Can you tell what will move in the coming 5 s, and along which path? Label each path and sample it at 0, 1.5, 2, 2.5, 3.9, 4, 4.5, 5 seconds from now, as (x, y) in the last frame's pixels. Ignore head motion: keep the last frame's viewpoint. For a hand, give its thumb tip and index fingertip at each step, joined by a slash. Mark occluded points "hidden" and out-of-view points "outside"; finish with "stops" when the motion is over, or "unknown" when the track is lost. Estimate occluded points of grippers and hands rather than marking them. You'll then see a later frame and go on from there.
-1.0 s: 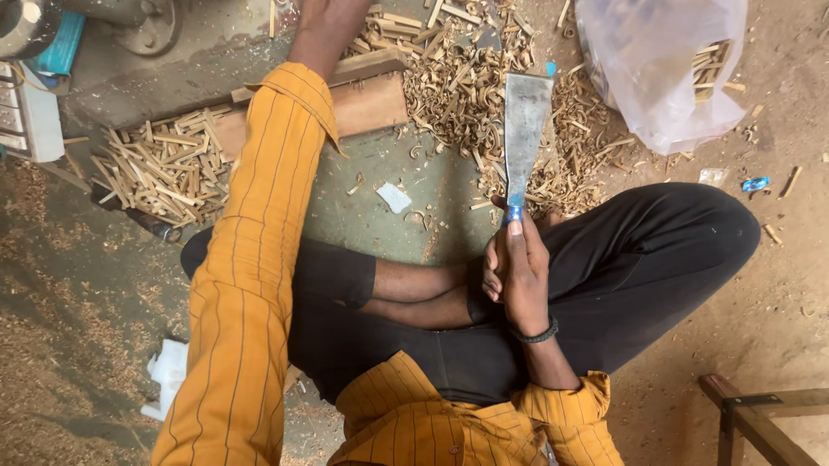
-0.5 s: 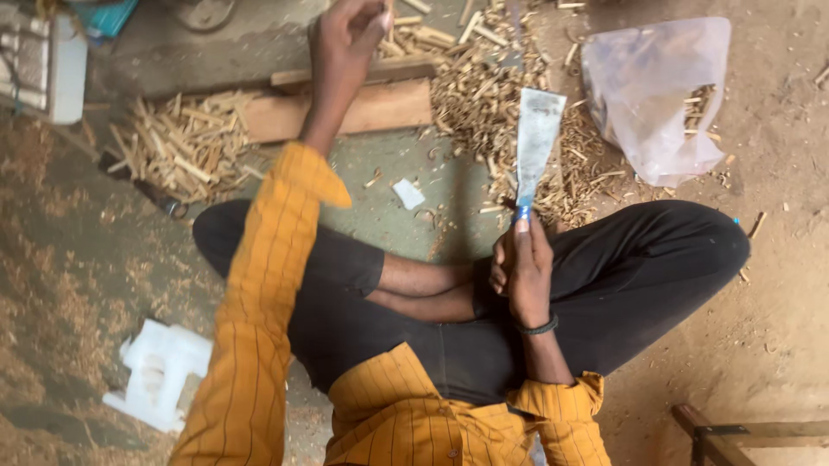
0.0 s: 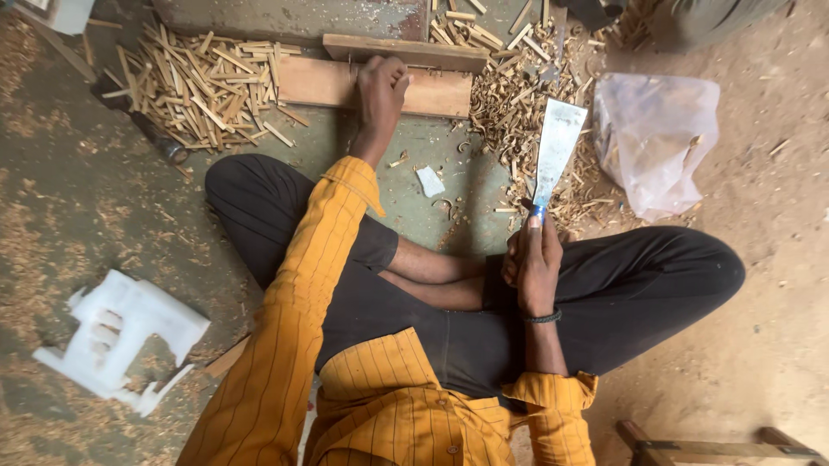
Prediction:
wide metal chisel with blue handle: (549, 175) (421, 159) (424, 153) (464, 155) (418, 155) (419, 155) (459, 144) (417, 161)
left hand: (412, 78)/(405, 72) (432, 158)/(422, 127) (434, 145)/(426, 118) (407, 111)/(411, 97) (427, 165)/(423, 134) (429, 158)/(425, 128) (412, 133)/(416, 110) (426, 144)/(424, 123)
right hand: (535, 221)/(522, 202) (420, 206)/(430, 172) (420, 199)/(430, 168) (451, 200)/(456, 181) (414, 205)/(426, 168) (415, 201)/(427, 164) (448, 194)/(437, 185) (417, 206)/(435, 175)

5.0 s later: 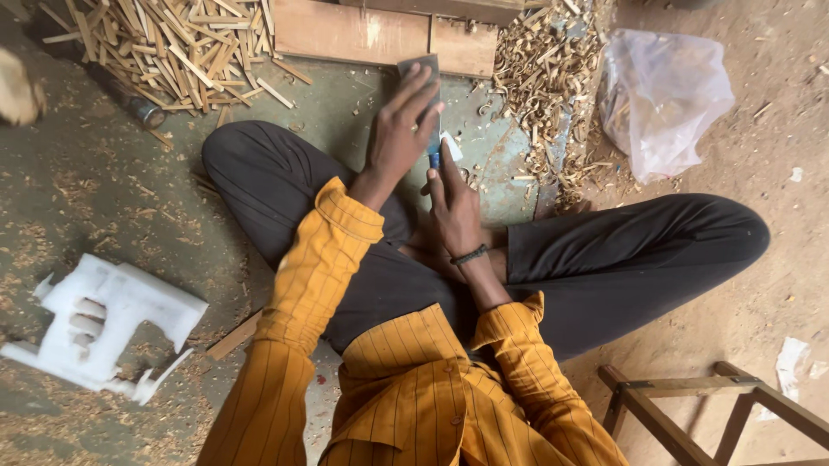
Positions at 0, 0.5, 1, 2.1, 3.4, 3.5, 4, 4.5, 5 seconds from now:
wide metal chisel with blue handle: (431, 123) (431, 114) (437, 85) (427, 102) (426, 93) (424, 88) (533, 125) (628, 140) (611, 147)
left hand: (440, 103)/(438, 79) (443, 111)/(441, 87) (436, 68)/(446, 49) (402, 88)/(418, 61) (415, 101)/(431, 67) (412, 89)/(431, 59) (416, 40)/(406, 22) outside outside
right hand: (433, 172)/(450, 139) (433, 162)/(446, 134) (442, 136)/(429, 126) (430, 147)/(445, 113) (427, 138)/(440, 112) (425, 133)/(437, 110) (523, 178)/(497, 166) (596, 195)/(580, 175) (581, 200)/(567, 179)

